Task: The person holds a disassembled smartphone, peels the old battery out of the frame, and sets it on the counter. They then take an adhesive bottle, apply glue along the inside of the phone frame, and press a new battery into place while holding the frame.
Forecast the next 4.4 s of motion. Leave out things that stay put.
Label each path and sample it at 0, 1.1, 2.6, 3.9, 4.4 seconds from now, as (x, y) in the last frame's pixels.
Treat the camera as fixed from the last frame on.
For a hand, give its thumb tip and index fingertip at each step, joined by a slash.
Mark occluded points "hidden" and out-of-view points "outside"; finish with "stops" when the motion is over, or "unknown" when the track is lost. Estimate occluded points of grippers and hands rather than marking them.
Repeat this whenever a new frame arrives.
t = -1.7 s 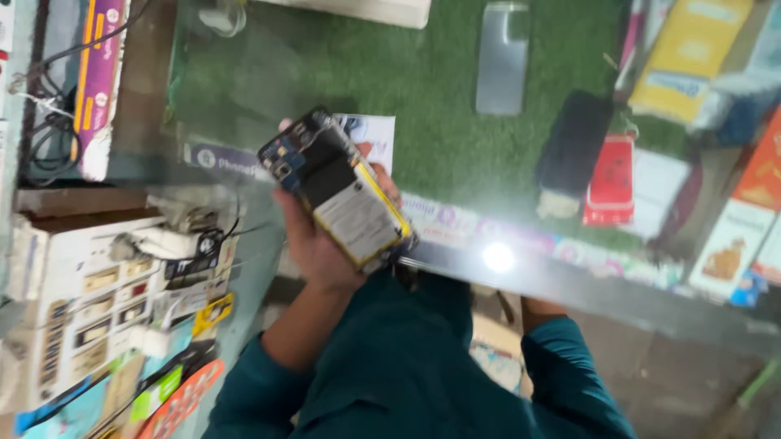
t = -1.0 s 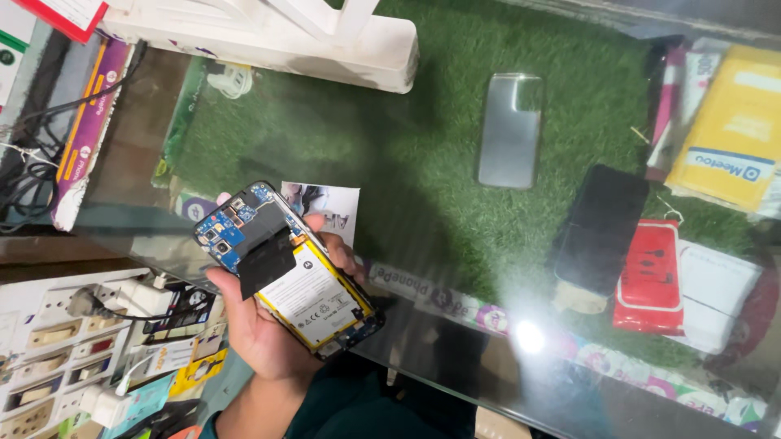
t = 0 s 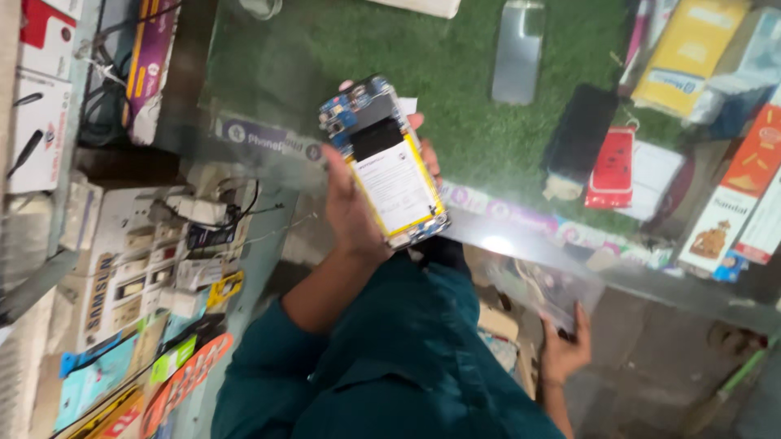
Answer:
disassembled smartphone: (384, 163) (361, 182) (378, 169) (412, 175) (398, 172)
yellow-edged phone battery: (397, 189) (373, 207) (390, 195) (423, 203) (411, 207)
flat metal pry tool with pink and white label: hidden (499, 140) (540, 125) (571, 181) (571, 240)
small flat black piece: hidden hidden (503, 129) (556, 164) (556, 164)
left hand: (314, 146)/(415, 117) (299, 168)/(390, 144) (319, 149)/(416, 129) (351, 143)/(445, 122) (328, 153)/(436, 127)

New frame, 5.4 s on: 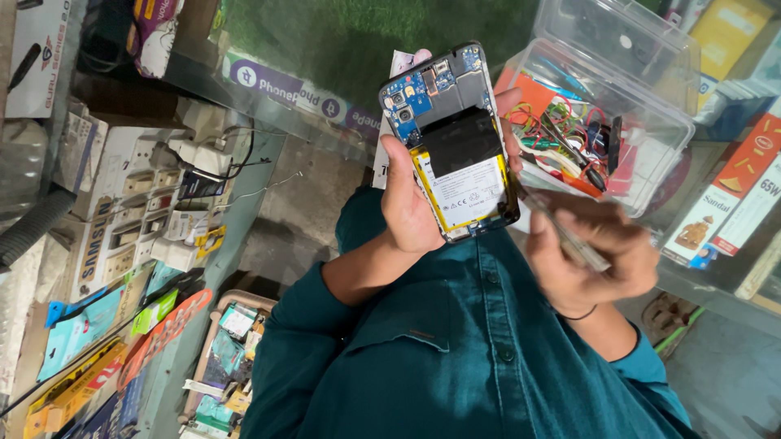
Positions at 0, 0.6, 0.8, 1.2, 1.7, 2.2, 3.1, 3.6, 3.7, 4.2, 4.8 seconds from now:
disassembled smartphone: (449, 141) (450, 143) (451, 142) (449, 142) (453, 144) (455, 143) (466, 144) (462, 136) (463, 137) (472, 130) (451, 129)
yellow-edged phone battery: (464, 188) (463, 188) (460, 185) (458, 183) (459, 185) (462, 185) (469, 184) (467, 185) (468, 186) (467, 191) (611, 212)
flat metal pry tool with pink and white label: (567, 235) (577, 192) (564, 187) (563, 186) (605, 232) (548, 239) (545, 277) (565, 227) (564, 221) (569, 249) (695, 267)
left hand: (376, 137)/(487, 90) (373, 128)/(500, 106) (373, 124)/(487, 88) (372, 121)/(505, 114) (374, 120)/(507, 118) (379, 121)/(493, 98) (386, 120)/(522, 123) (389, 134)/(515, 113) (393, 140)/(513, 113) (399, 130)/(521, 107) (378, 105)/(496, 98)
right hand: (541, 211)/(580, 217) (563, 185)/(580, 188) (555, 182)/(565, 181) (563, 179)/(568, 174) (573, 200)/(571, 197) (519, 215)/(531, 197) (521, 233)/(531, 214) (511, 211)/(528, 192) (507, 212)/(527, 192) (504, 233)/(526, 226) (617, 251)/(643, 252)

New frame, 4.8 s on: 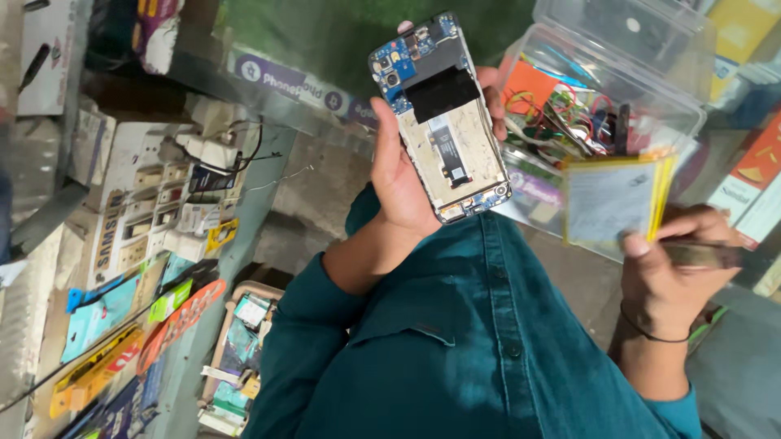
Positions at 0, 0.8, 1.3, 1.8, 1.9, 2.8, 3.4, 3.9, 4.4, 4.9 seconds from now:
disassembled smartphone: (441, 118) (390, 136) (405, 147) (434, 153) (436, 152) (443, 157) (449, 167) (469, 169) (477, 168) (475, 166)
yellow-edged phone battery: (613, 200) (466, 134) hidden hidden hidden hidden hidden (402, 191) stops
flat metal pry tool with pink and white label: (698, 255) (511, 163) (557, 270) (517, 285) (513, 284) (507, 293) (603, 223) (547, 195) (523, 225) (515, 219)
left hand: (367, 96)/(485, 85) (313, 112)/(427, 92) (329, 121)/(450, 111) (365, 128)/(472, 115) (367, 128)/(474, 113) (379, 131)/(484, 125) (387, 129)/(486, 144) (409, 136)/(487, 138) (426, 148)/(486, 139) (430, 150)/(500, 148)
right hand: (617, 240)/(645, 240) (478, 165)/(498, 170) (497, 223)/(502, 211) (513, 232)/(471, 219) (518, 234)/(472, 220) (524, 245)/(490, 232) (518, 215)/(501, 206) (500, 165)/(491, 152) (503, 179)/(479, 162) (500, 188)/(475, 170)

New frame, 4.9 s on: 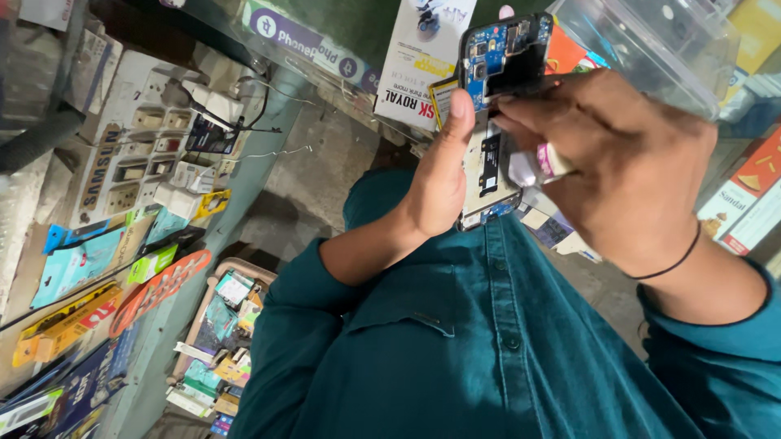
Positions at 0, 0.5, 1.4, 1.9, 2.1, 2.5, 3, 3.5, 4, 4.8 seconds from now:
disassembled smartphone: (500, 119) (499, 115) (503, 124) (508, 128) (508, 127) (511, 131) (516, 133) stops
flat metal pry tool with pink and white label: (545, 161) (550, 165) (646, 154) (748, 152) (749, 163) (767, 84) (758, 97) (677, 152) (573, 209) (587, 223)
left hand: (457, 97)/(527, 104) (447, 96)/(513, 105) (442, 111)/(522, 114) (448, 105)/(538, 129) (454, 108)/(539, 126) (462, 114)/(540, 137) (463, 106)/(545, 131) (467, 107)/(543, 116) (463, 108)/(524, 106) (466, 107)/(519, 99)
right hand: (531, 130)/(511, 103) (529, 129)/(520, 106) (562, 133)/(571, 147) (724, 133)/(634, 202) (711, 155)/(626, 210) (739, 93)/(655, 188) (713, 81)/(648, 161) (552, 164)/(583, 145) (534, 148)/(541, 113) (564, 169)/(560, 160)

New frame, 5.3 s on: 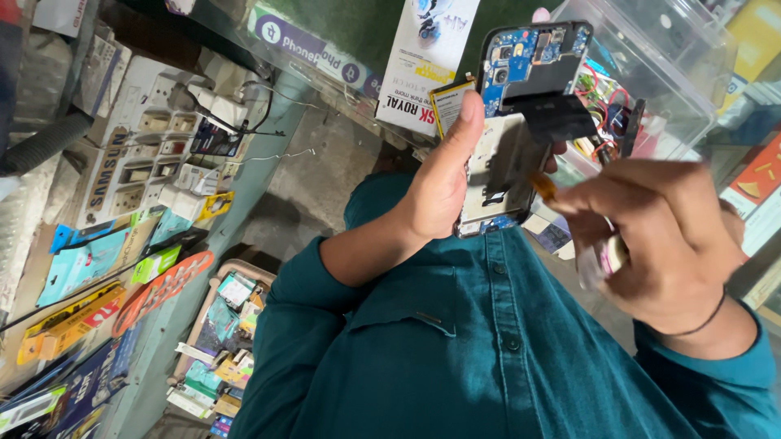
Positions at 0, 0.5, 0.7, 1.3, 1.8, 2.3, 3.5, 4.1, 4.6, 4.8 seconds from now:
disassembled smartphone: (515, 128) (511, 110) (508, 106) (508, 100) (506, 98) (507, 96) (513, 101) (509, 101) (512, 103) (519, 105)
flat metal pry tool with pink and white label: (604, 259) (624, 278) (696, 263) (582, 256) (630, 266) (592, 287) (548, 273) (639, 299) (625, 240) (630, 235)
left hand: (464, 102)/(535, 115) (446, 64)/(548, 71) (441, 60)/(547, 52) (432, 52)/(562, 50) (433, 53)/(556, 52) (434, 50)/(553, 49) (445, 51)/(560, 59) (441, 51)/(557, 38) (440, 59)/(560, 49) (448, 53)/(574, 53)
right hand: (588, 188)/(576, 190) (594, 214)/(595, 212) (594, 205)/(641, 194) (519, 214)/(581, 192) (709, 275)/(628, 235) (550, 269)/(573, 255) (520, 260)/(533, 254) (598, 276)/(617, 272) (595, 223)/(618, 219) (591, 224)/(610, 217)

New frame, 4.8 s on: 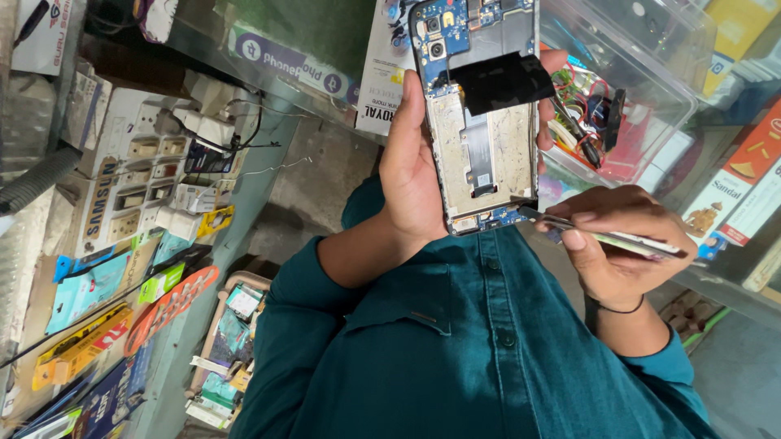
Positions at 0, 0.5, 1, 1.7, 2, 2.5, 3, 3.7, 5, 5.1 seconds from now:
disassembled smartphone: (481, 113) (481, 115) (478, 113) (468, 105) (447, 103) (424, 107) (428, 111) (439, 107) (439, 95) (438, 96)
flat metal pry tool with pink and white label: (604, 234) (609, 240) (630, 256) (613, 244) (586, 224) (526, 226) (502, 239) (465, 254) (512, 247) (510, 249)
left hand: (405, 68)/(530, 59) (405, 72)/(527, 61) (405, 70)/(525, 58) (395, 59)/(500, 54) (380, 59)/(480, 50) (362, 59)/(480, 69) (365, 63)/(467, 54) (378, 65)/(474, 62) (374, 50)/(483, 58) (373, 50)/(479, 56)
right hand: (565, 225)/(584, 217) (567, 225)/(585, 219) (618, 271)/(598, 241) (595, 250)/(569, 224) (549, 185)/(543, 181) (470, 210)/(488, 176) (476, 214)/(469, 187) (479, 216)/(435, 201) (496, 250)/(490, 232) (489, 247)/(484, 232)

